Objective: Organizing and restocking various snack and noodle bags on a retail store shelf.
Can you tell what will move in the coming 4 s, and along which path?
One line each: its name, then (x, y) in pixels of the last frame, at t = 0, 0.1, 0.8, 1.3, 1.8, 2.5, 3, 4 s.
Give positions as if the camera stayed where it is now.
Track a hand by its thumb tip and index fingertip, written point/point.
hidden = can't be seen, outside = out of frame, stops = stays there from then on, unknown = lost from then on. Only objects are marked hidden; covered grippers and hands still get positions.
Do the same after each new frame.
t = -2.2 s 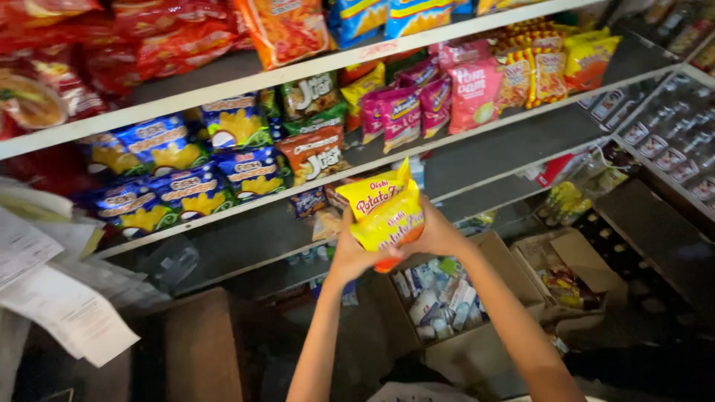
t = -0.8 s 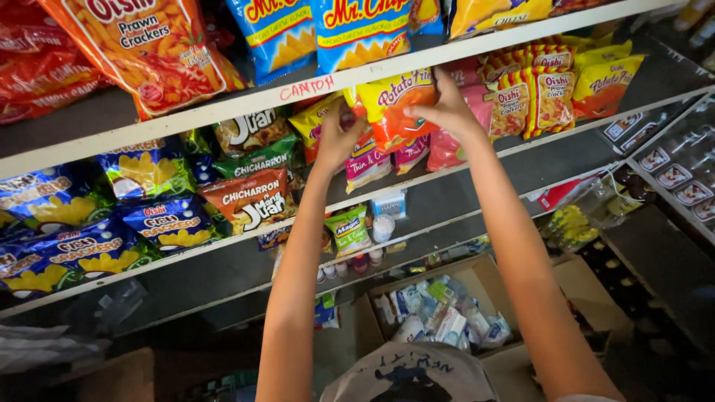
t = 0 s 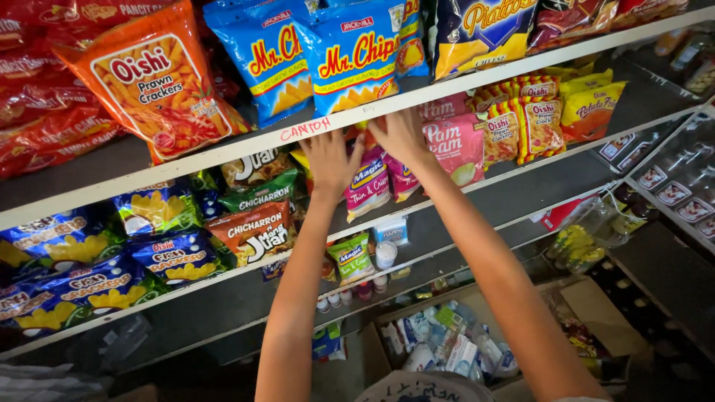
yellow-orange Potato Fries bag: hidden hidden hidden (393, 126) (391, 141) (396, 141) (419, 135) (437, 124)
yellow-orange Potato Fries bag: hidden hidden hidden (340, 141) (337, 159) (343, 158) (355, 153) (377, 144)
magenta Magic cracker bags: (366, 182) (366, 182) (366, 182) (363, 174) (365, 181) (370, 175) (397, 166) (417, 155)
magenta Magic cracker bags: (402, 179) (402, 179) (402, 179) (407, 154) (408, 158) (415, 154) (440, 148) (459, 140)
pink Pam Pam bags: (455, 150) (455, 150) (455, 150) (454, 144) (453, 147) (454, 140) (478, 133) (491, 126)
red-yellow striped Oishi bags: (523, 126) (523, 126) (523, 126) (523, 126) (521, 127) (522, 129) (541, 121) (547, 112)
row of yellow Potato Fries bags: (590, 107) (590, 107) (590, 107) (590, 107) (590, 107) (591, 110) (610, 103) (611, 105)
left hand: (362, 138)/(333, 115) (363, 134)/(341, 116) (353, 141)/(335, 124) (376, 177)/(306, 153) (371, 190)/(312, 170) (378, 187)/(316, 167) (403, 177)/(341, 157) (424, 167)/(362, 149)
right hand: (369, 118)/(377, 98) (363, 121)/(369, 102) (358, 147)/(367, 119) (398, 176)/(461, 139) (395, 185)/(451, 138) (402, 181)/(452, 135) (427, 173)/(478, 127) (446, 167)/(491, 120)

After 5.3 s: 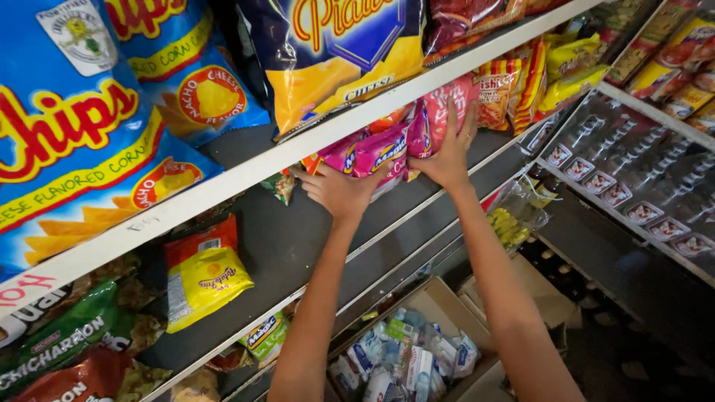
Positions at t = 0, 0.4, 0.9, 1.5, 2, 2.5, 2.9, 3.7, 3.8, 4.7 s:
yellow-orange Potato Fries bag: (390, 118) (393, 119) (365, 134) (365, 134) (365, 134) (365, 134) (365, 134) (365, 134) (365, 134) hidden
yellow-orange Potato Fries bag: hidden (319, 164) (320, 169) (282, 217) (356, 213) (383, 173) (384, 171) (374, 179) (383, 179) (384, 172)
yellow-orange Potato Fries bag: hidden hidden hidden hidden (280, 189) (280, 189) (347, 180) (447, 166) (455, 149) (436, 141)
magenta Magic cracker bags: (374, 153) (378, 151) (324, 177) stops
magenta Magic cracker bags: (419, 132) (422, 128) (390, 137) stops
pink Pam Pam bags: (450, 109) (452, 110) (458, 108) (430, 124) stops
red-yellow striped Oishi bags: (511, 88) (510, 87) (501, 102) stops
left hand: (388, 165)/(300, 157) (394, 166)/(320, 159) (360, 203)/(324, 190) (295, 255)/(258, 228) (351, 230)/(334, 210) (357, 219)/(341, 191) (251, 157)/(232, 152) (400, 215)/(379, 179) (409, 206)/(402, 169) (411, 194)/(391, 158)
right hand: (408, 161)/(453, 99) (413, 159)/(453, 98) (419, 159)/(438, 119) (294, 236)/(270, 181) (367, 221)/(369, 189) (380, 178)/(399, 148) (378, 177)/(407, 142) (475, 149)/(479, 131) (480, 130)/(490, 117) (438, 135)/(470, 109)

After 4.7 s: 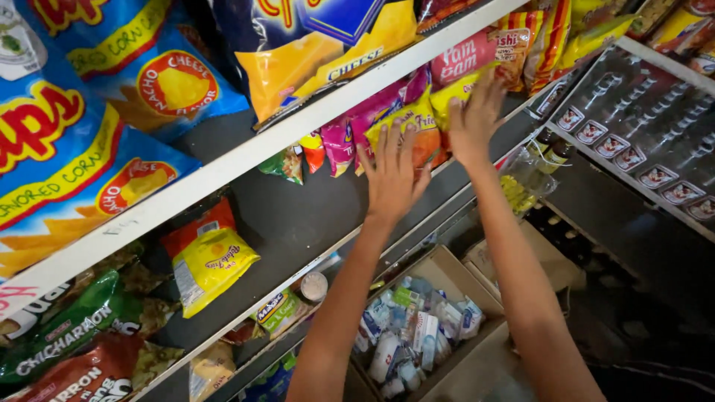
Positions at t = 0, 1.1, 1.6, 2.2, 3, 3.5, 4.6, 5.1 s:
yellow-orange Potato Fries bag: hidden hidden (403, 113) (413, 96) (413, 88) stops
yellow-orange Potato Fries bag: (209, 256) (209, 256) (209, 256) (209, 256) (223, 240) (352, 186) (452, 88) (440, 96)
yellow-orange Potato Fries bag: (460, 100) (492, 107) (492, 107) (492, 107) (492, 107) (492, 107) (492, 107) (478, 100)
left hand: (426, 166)/(406, 126) (271, 146)/(262, 142) (338, 134)/(303, 115) (431, 137)/(419, 102) (246, 290)/(205, 255) (365, 226)/(308, 173) (450, 89)/(435, 63) (438, 117)/(422, 66)
right hand: (455, 101)/(490, 72) (407, 101)/(406, 81) (416, 105)/(422, 87) (435, 86)/(440, 59) (332, 192)/(307, 156) (375, 187)/(371, 154) (460, 92)/(489, 61) (466, 95)/(501, 65)

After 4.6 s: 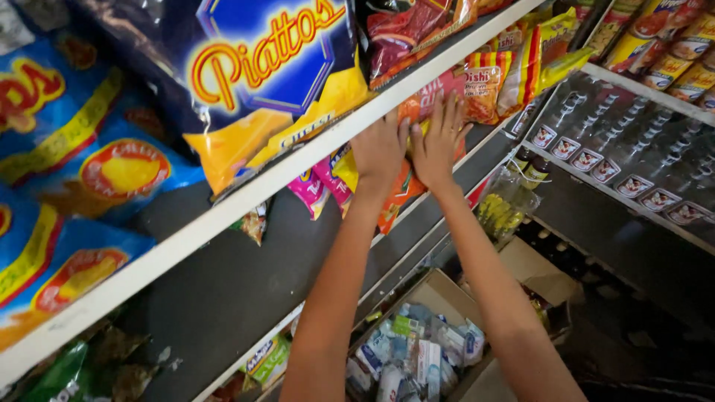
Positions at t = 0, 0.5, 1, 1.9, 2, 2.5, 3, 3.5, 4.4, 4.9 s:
yellow-orange Potato Fries bag: (447, 140) (437, 127) (440, 144) stops
green Mang Juan chicharron bag: hidden hidden hidden hidden hidden hidden hidden hidden (164, 366) outside
green Mang Juan chicharron bag: (252, 221) (252, 221) (234, 222) (171, 257) (163, 262) (116, 288) stops
small blue snack bag: hidden hidden hidden hidden hidden hidden (163, 390) (163, 390) (167, 392) outside
left hand: (405, 121)/(389, 98) (390, 154)/(367, 110) (240, 211)/(197, 210) (156, 286)/(111, 283) (155, 286)/(108, 281) outside outside outside outside/(124, 399) outside
right hand: (417, 122)/(441, 91) (419, 128)/(449, 98) (255, 196)/(249, 184) (158, 272)/(157, 249) (164, 266)/(160, 246) (270, 359)/(270, 355) outside (243, 397)/(247, 377) outside/(169, 363) outside/(152, 390)

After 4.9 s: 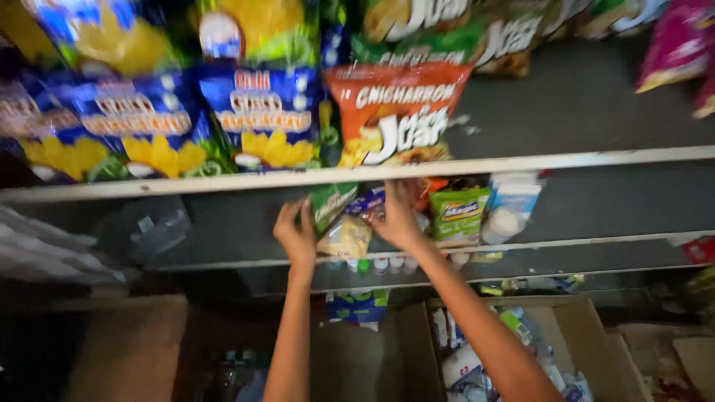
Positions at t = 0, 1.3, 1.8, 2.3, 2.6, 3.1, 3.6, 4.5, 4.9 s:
green Mang Juan chicharron bag: (331, 204) (470, 100) (479, 57) stops
light green Magic cracker bag: (458, 216) (458, 216) (458, 216) (462, 234) (439, 229) (410, 248) (409, 209) (348, 218) (348, 218)
red Mang Juan chicharron bag: (399, 234) (399, 234) (399, 234) (399, 234) (389, 229) (359, 226) (368, 218) (430, 262) (462, 211)
left hand: (308, 204)/(309, 200) (404, 216)/(408, 210) (415, 278)/(421, 266) (421, 300)/(424, 291) (406, 271)/(388, 242) (381, 256)/(377, 241) (403, 257)/(401, 240) (484, 263)/(485, 257) (421, 199)/(424, 196)
right hand: (370, 213)/(388, 173) (505, 75)/(538, 32) (536, 129)/(557, 92) (477, 258)/(486, 235) (444, 255)/(463, 225) (417, 274)/(421, 239) (396, 228)/(429, 191) (450, 289)/(455, 262) (487, 209)/(489, 195)

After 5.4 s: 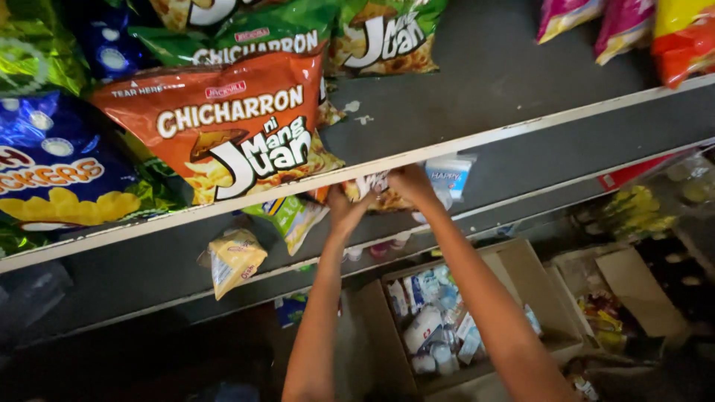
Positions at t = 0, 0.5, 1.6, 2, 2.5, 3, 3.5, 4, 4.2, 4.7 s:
red Mang Juan chicharron bag: (374, 190) (371, 259) outside (470, 99) (544, 99) (526, 97) (557, 94) stops
black and red snack bag: hidden (370, 207) hidden outside hidden hidden hidden hidden hidden hidden
left hand: (373, 190)/(352, 175) (382, 281)/(352, 241) (619, 303)/(468, 152) (359, 175)/(185, 80) (346, 133)/(139, 52) (340, 149)/(173, 67) (349, 286)/(150, 241) outside/(306, 400) outside outside
right hand: (389, 173)/(390, 161) (400, 276)/(409, 219) (580, 184)/(608, 45) (473, 134)/(485, 40) (554, 42)/outside (534, 27)/(589, 13) (584, 106)/(608, 73) (498, 272)/(535, 238) (466, 323)/(479, 295) (406, 367)/(406, 347)

